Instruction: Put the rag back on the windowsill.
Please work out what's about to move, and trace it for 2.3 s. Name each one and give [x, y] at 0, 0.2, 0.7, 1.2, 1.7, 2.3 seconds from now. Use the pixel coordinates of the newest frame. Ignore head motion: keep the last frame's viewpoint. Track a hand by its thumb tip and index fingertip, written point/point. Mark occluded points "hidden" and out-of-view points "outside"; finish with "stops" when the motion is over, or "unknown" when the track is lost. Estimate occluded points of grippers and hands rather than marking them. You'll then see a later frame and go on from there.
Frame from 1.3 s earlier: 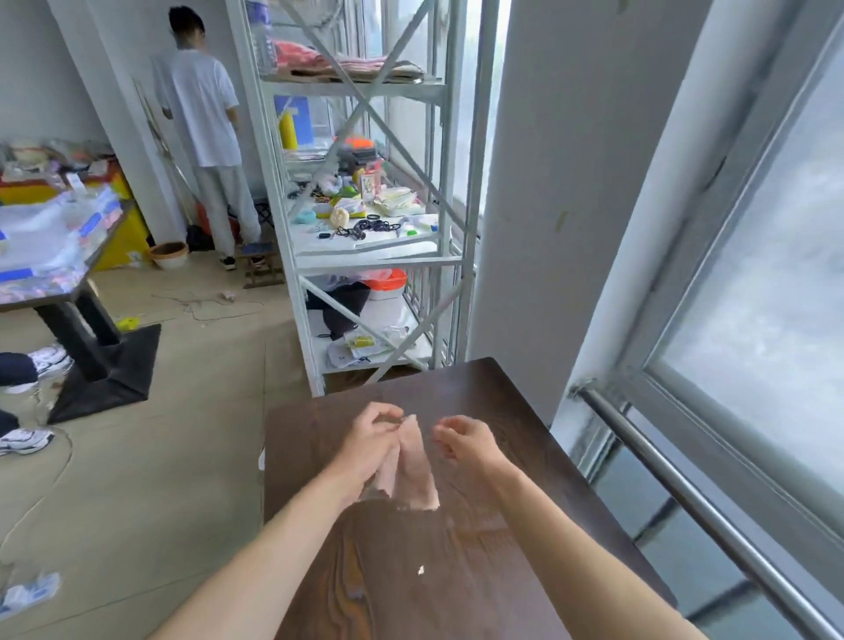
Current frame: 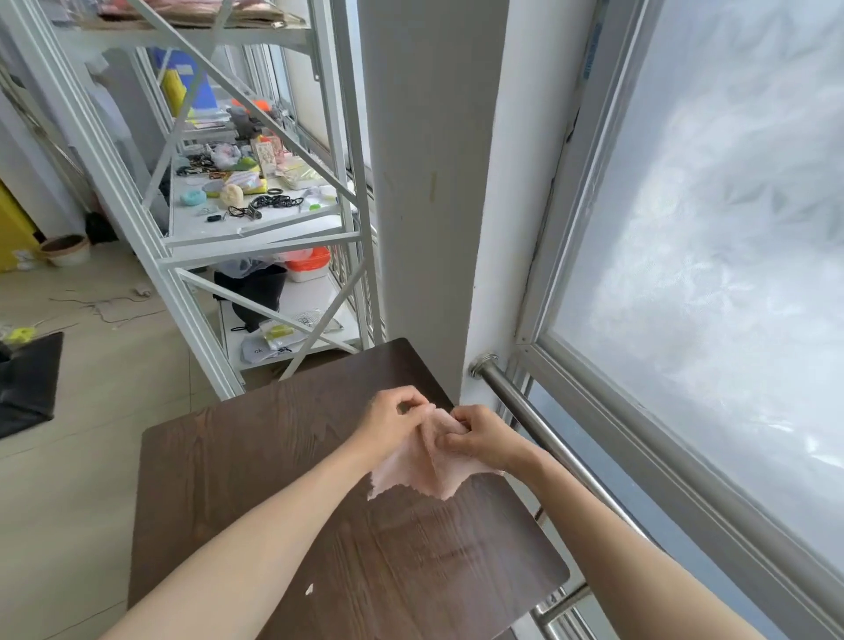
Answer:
small pink rag: [422, 458] [473, 440] [523, 414] [528, 419] [518, 411] [526, 417]
left hand: [432, 408]/[430, 416] [450, 391]/[450, 402] [497, 374]/[494, 384] [527, 402]/[530, 400] [500, 370]/[497, 378] [382, 438]/[384, 445]
right hand: [442, 441]/[457, 441] [500, 421]/[508, 423] [527, 430]/[538, 387] [539, 400]/[548, 394] [541, 415]/[538, 411] [468, 433]/[465, 429]

